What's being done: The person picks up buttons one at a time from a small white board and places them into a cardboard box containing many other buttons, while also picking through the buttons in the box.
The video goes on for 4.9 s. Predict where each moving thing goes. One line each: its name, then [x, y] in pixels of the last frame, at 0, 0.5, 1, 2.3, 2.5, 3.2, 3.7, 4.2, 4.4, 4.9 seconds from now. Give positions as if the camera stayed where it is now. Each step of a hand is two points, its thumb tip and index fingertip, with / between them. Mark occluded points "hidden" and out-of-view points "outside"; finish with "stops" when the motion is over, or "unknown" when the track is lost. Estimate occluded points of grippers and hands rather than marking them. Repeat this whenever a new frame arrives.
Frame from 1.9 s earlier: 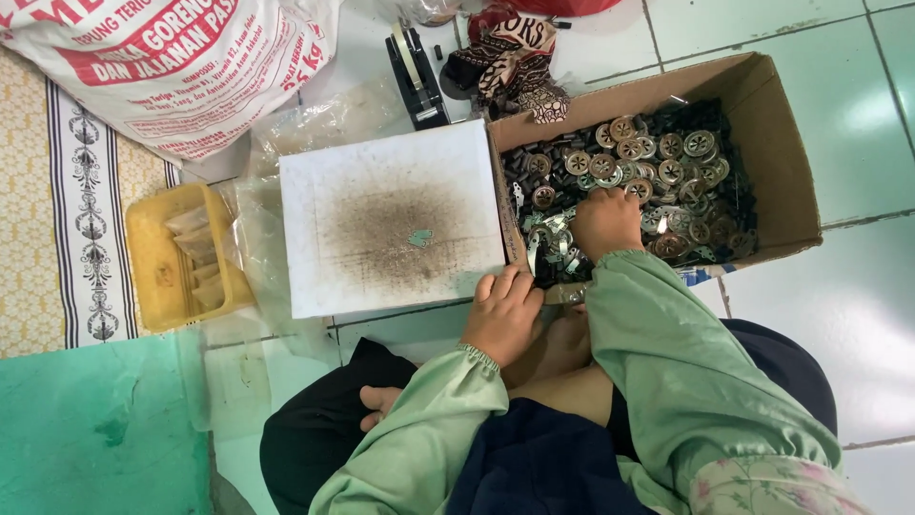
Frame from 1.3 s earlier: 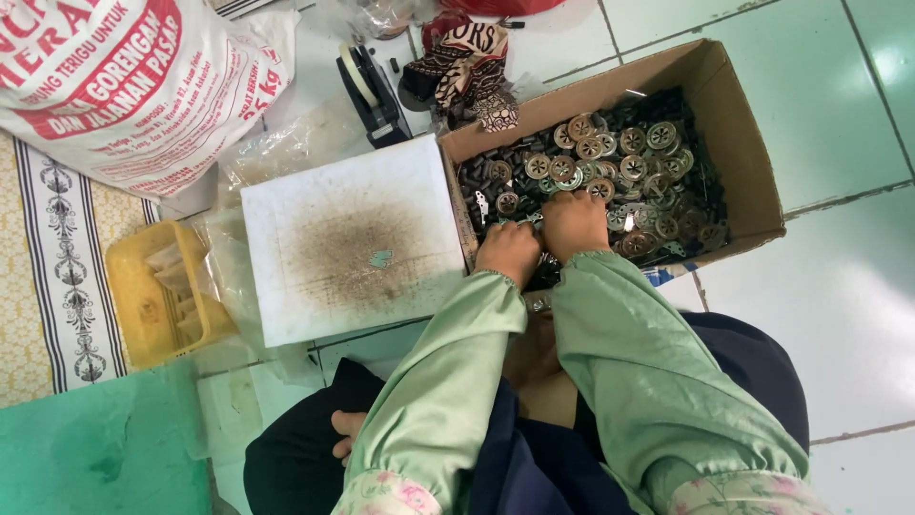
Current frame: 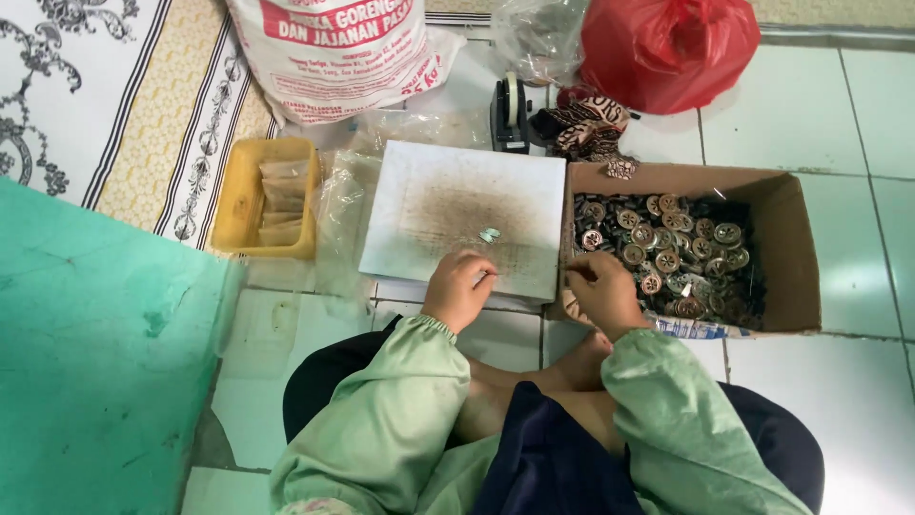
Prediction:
small flat metal piece: [495, 275] [470, 253] [478, 254] [494, 249] stops
small flat metal piece: [566, 269] [478, 249] [492, 250] [502, 242] stops
left hand: [493, 275]/[492, 273] [463, 257]/[467, 255] [472, 253]/[473, 253] [572, 286]/[571, 292] [572, 285]/[570, 289] [568, 283]/[566, 286] [573, 281]/[573, 283] stops
right hand: [575, 276]/[570, 265] [489, 255]/[485, 249] [499, 262]/[495, 248] [647, 264]/[647, 267] [628, 267]/[624, 262] [616, 272]/[612, 273] [625, 261]/[624, 263] stops

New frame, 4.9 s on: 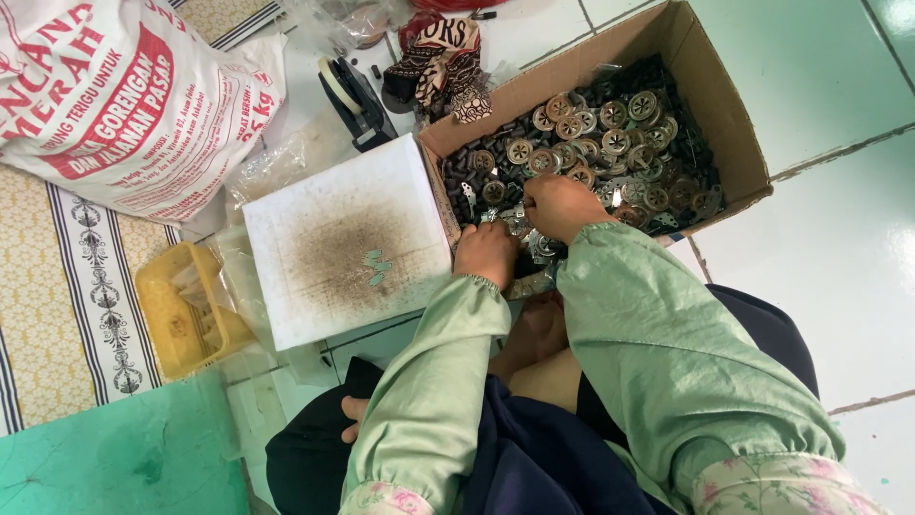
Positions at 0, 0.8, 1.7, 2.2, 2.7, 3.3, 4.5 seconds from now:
small flat metal piece: hidden hidden hidden [418, 291] [391, 264] [388, 263] [385, 280]
small flat metal piece: hidden hidden hidden [499, 222] [413, 267] [407, 263] [400, 281]
left hand: [505, 249]/[507, 252] [507, 249]/[511, 253] [510, 243]/[514, 241] [393, 304]/[395, 302] [354, 292]/[358, 279] [352, 286]/[355, 280] [511, 239]/[509, 238]
right hand: [533, 210]/[537, 211] [531, 204]/[534, 202] [529, 199]/[529, 197] [497, 233]/[497, 223] [398, 282]/[397, 275] [390, 279]/[391, 265] [544, 217]/[541, 213]

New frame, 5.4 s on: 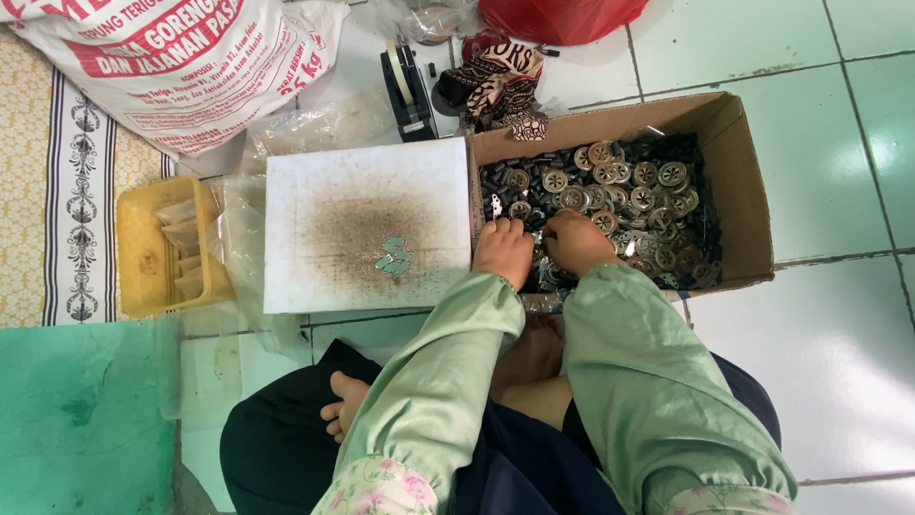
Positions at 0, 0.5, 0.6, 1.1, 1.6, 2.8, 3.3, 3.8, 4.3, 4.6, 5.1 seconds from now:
small flat metal piece: hidden hidden hidden hidden hidden hidden [465, 282] [373, 255] hidden hidden hidden
small flat metal piece: hidden hidden hidden hidden hidden hidden [546, 232] [411, 251] [389, 241] stops
left hand: [518, 252]/[520, 246] [518, 249]/[520, 244] [516, 250]/[517, 253] [514, 251]/[515, 259] [517, 250]/[516, 262] [520, 245]/[522, 249] [459, 285]/[458, 288] [364, 252]/[370, 254] [366, 247]/[367, 255] stops
right hand: [549, 239]/[547, 234] [553, 235]/[548, 231] [556, 235]/[554, 230] [560, 232]/[565, 228] [556, 241]/[557, 229] [553, 236]/[552, 231] [546, 232]/[550, 226] [418, 254]/[417, 247] [400, 244]/[392, 232] [396, 243]/[386, 231] [399, 240]/[393, 231]

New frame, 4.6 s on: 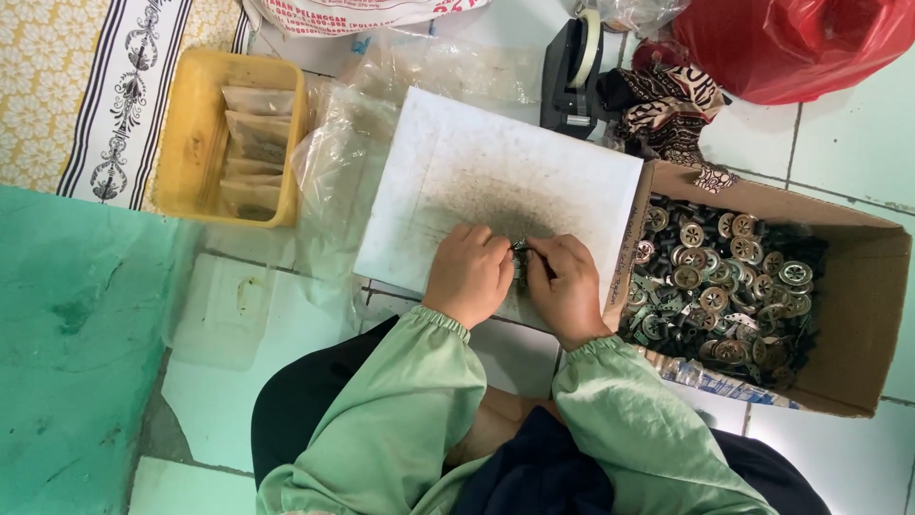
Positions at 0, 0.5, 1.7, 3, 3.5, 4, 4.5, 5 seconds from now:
left hand: [509, 251]/[502, 256] [508, 250]/[502, 253] [515, 256]/[513, 245] [646, 319]/[651, 309] [651, 318]/[643, 297] [638, 315]/[625, 302] [628, 313]/[617, 299] [634, 314]/[631, 289]
right hand: [529, 252]/[526, 237] [536, 252]/[538, 242] [531, 250]/[537, 234] [732, 317]/[706, 300] [706, 298]/[693, 273] [682, 292]/[668, 285] [673, 293]/[660, 289] [689, 322]/[688, 318]

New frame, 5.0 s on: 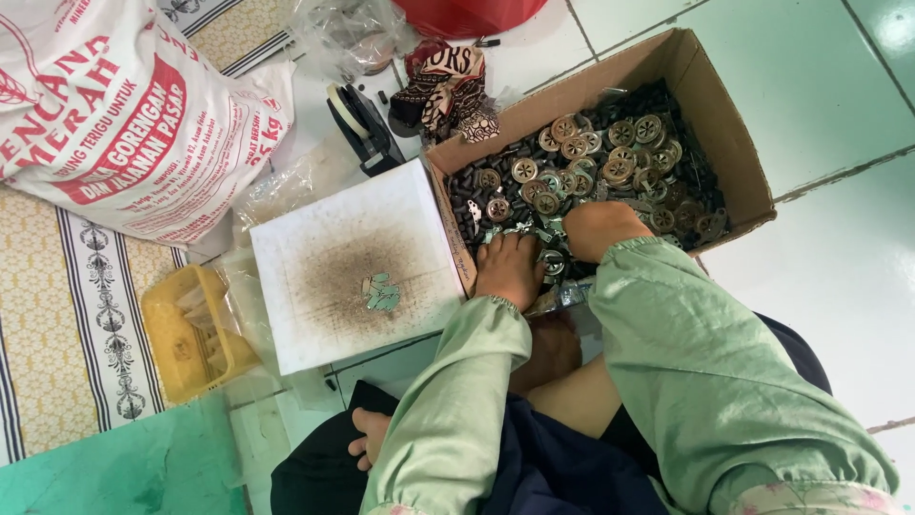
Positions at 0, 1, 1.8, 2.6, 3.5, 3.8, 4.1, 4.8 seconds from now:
left hand: [543, 267]/[531, 248] [531, 262]/[524, 246] [517, 266]/[519, 251] [547, 262]/[544, 262] [372, 313]/[374, 312] [365, 311]/[366, 314] [370, 310]/[365, 314] [375, 301]/[371, 308]
right hand: [588, 244]/[593, 239] [566, 218]/[571, 221] [544, 242]/[549, 235] [554, 238]/[559, 240] [424, 282]/[416, 280] [409, 288]/[395, 282] [410, 289]/[391, 288] [397, 289]/[385, 286]

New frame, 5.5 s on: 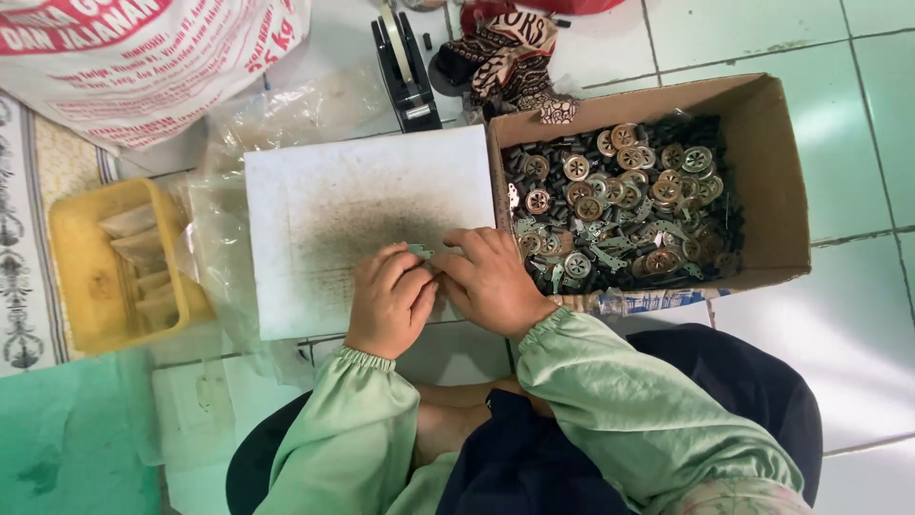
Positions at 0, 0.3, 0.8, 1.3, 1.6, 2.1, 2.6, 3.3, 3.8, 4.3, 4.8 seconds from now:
left hand: [439, 278]/[431, 278] [492, 315]/[484, 308] [575, 258]/[576, 244] [581, 273]/[566, 236] [571, 274]/[560, 238] [557, 263]/[547, 233] [548, 262]/[550, 247] [556, 262]/[556, 258] [555, 261]/[555, 260] [550, 259]/[558, 250] [552, 262]/[558, 250]
right hand: [442, 266]/[435, 261] [604, 253]/[600, 241] [638, 224]/[624, 218] [624, 215]/[620, 223] [610, 220]/[614, 228] [613, 221]/[605, 221] [621, 220]/[610, 221] [618, 220]/[615, 231] [615, 251]/[621, 263] [583, 247]/[585, 238] [586, 236]/[584, 229]

